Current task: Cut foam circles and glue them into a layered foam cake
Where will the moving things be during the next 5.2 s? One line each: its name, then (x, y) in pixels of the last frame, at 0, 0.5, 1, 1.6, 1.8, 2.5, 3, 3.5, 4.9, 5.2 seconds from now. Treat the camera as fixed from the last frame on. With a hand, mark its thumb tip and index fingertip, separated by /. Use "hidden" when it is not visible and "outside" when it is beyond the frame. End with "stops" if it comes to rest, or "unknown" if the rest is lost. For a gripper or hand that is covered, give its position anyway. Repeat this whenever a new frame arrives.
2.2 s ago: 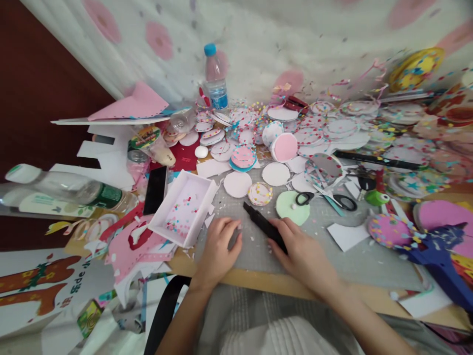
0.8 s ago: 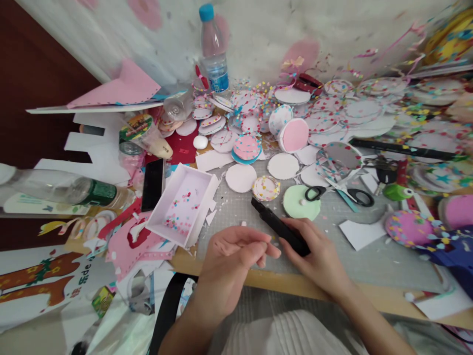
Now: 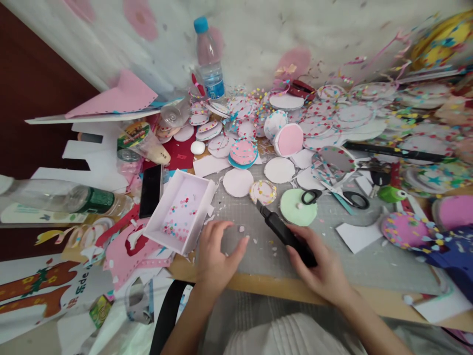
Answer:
black utility knife: (287, 235) (295, 246) (301, 247) (283, 266) (281, 264) (277, 267) (277, 266) (278, 267) (298, 240) (298, 240)
tiny pale foam piece: (242, 229) (243, 229) (244, 228) (245, 228) (245, 226) (245, 226) (245, 225) (245, 225) (269, 261) (272, 271)
left hand: (241, 235)/(235, 230) (241, 231)/(246, 232) (240, 232)/(244, 228) (244, 230)/(247, 228) (244, 230)/(247, 228) (243, 231)/(247, 226) (243, 229)/(248, 226) (243, 229)/(248, 226) (266, 263)/(267, 264) (269, 274)/(270, 276)
right hand: (290, 247)/(286, 229) (295, 258)/(294, 234) (298, 256)/(293, 231) (286, 275)/(272, 244) (284, 275)/(271, 244) (279, 277)/(270, 245) (277, 275)/(270, 245) (274, 274)/(268, 246) (282, 264)/(279, 269) (285, 275)/(279, 288)

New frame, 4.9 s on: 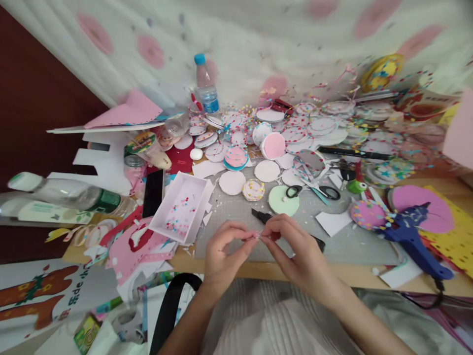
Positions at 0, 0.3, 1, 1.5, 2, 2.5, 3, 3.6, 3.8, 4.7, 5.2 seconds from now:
tiny pale foam piece: (258, 236) (261, 245) (259, 257) (246, 211) (250, 209) (253, 213) (252, 218) stops
left hand: (256, 239)/(256, 239) (258, 247)/(259, 248) (259, 258)/(257, 261) (244, 214)/(245, 207) (248, 214)/(250, 209) (252, 213)/(249, 222) (251, 218)/(255, 228) (248, 221)/(248, 227) stops
right hand: (268, 237)/(265, 240) (271, 248)/(266, 255) (279, 262)/(267, 270) (255, 217)/(257, 222) (254, 212)/(257, 221) (256, 214)/(260, 226) (257, 221)/(264, 229) (253, 221)/(255, 232) (254, 222)/(256, 233) (253, 224)/(261, 230) (253, 225)/(257, 233)

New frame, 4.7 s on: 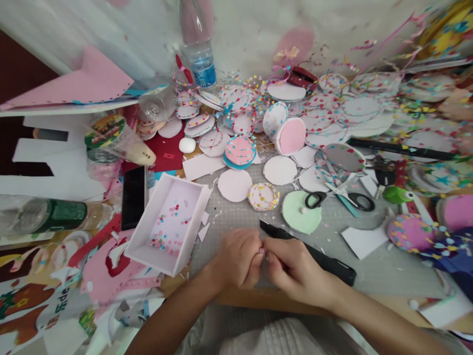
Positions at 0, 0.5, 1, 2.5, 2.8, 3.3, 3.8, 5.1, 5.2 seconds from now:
tiny pale foam piece: (262, 250) (261, 249) (260, 250) (272, 259) (242, 229) hidden hidden hidden hidden
green foam circle: (302, 211) (302, 211) (302, 211) (302, 211) (302, 211) (297, 211) (311, 227) (238, 242) (238, 241)
small foam disc with yellow beads: (263, 196) (263, 196) (263, 196) (263, 196) (263, 196) (263, 196) (263, 196) (254, 183) (232, 146)
left hand: (262, 253)/(260, 264) (261, 252)/(258, 261) (261, 254)/(264, 257) (267, 261)/(266, 272) (242, 229)/(238, 253) (254, 212)/(251, 216) (262, 226)/(258, 264) (237, 237)/(234, 252) (237, 237)/(234, 252)
right hand: (267, 257)/(280, 272) (266, 257)/(273, 272) (264, 260)/(272, 271) (277, 266)/(271, 264) (307, 235)/(298, 234) (306, 218)/(299, 210) (321, 228)/(314, 227) (256, 168)/(262, 182) (232, 149)/(237, 161)

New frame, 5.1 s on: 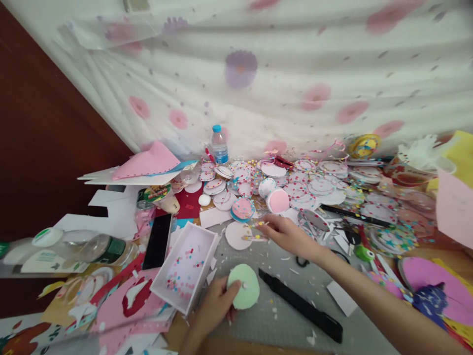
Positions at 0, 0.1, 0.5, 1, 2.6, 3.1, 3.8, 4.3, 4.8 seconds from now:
green foam circle: (243, 286) (243, 285) (242, 286) (258, 296) (254, 267) (254, 266) (254, 267) (254, 267) (251, 274)
small foam disc with yellow beads: (255, 234) (241, 208) (206, 210) stops
white layered foam cake with pink bow: (333, 168) (333, 168) (333, 168) (333, 168) hidden (334, 165) (333, 150) (337, 143) (330, 134)
left hand: (243, 279)/(240, 297) (242, 279)/(240, 297) (242, 279)/(240, 295) (249, 286)/(265, 296) (245, 263)/(265, 266) (246, 262)/(265, 265) (246, 263)/(264, 265) (246, 263)/(262, 266) (250, 270)/(248, 277)
right hand: (256, 223)/(260, 233) (241, 210)/(244, 217) (248, 201)/(243, 201) (337, 184)/(334, 185) unknown

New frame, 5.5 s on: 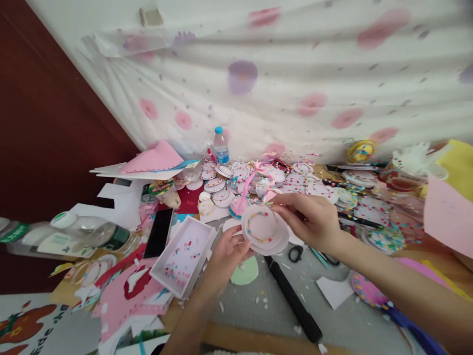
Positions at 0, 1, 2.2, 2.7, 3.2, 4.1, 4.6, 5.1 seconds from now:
white layered foam cake with pink bow: (264, 228) (226, 278) (254, 275) (231, 226) (222, 232) (227, 159) (233, 155) (239, 151)
yellow decorated foam cake: (361, 151) (361, 151) (361, 151) (360, 148) (356, 146) (303, 143) (322, 135) (304, 151)
white foam base with blue beaded string: hidden hidden hidden (355, 166) (355, 166) (317, 163) (320, 161) (315, 160)
left hand: (249, 238)/(246, 227) (212, 288)/(207, 277) (242, 270)/(239, 263) (222, 222)/(217, 218) (214, 226)/(208, 224) (219, 157)/(219, 160) unknown
right hand: (274, 207)/(268, 207) (286, 288)/(295, 277) (276, 243)/(269, 242) (356, 158)/(360, 155) (354, 141)/(354, 141) (313, 145)/(314, 144) (336, 132)/(334, 135) unknown

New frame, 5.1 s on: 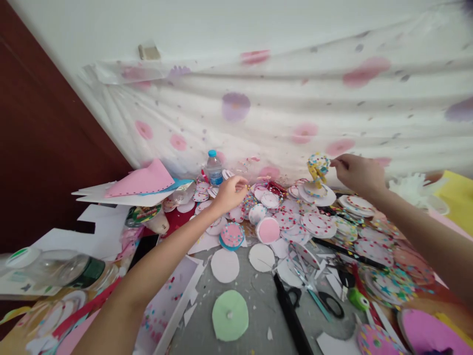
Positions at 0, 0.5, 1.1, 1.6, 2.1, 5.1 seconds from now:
yellow decorated foam cake: (299, 180) (277, 199) (276, 207) (275, 202) (272, 202) (226, 195)
white foam base with blue beaded string: (311, 191) (305, 191) (302, 197) (303, 196) (297, 197) hidden
left hand: (246, 189)/(250, 185) (272, 181)/(274, 188) (274, 225)/(278, 223) (271, 211)/(272, 211) (266, 207)/(265, 206) (236, 188)/(237, 181)

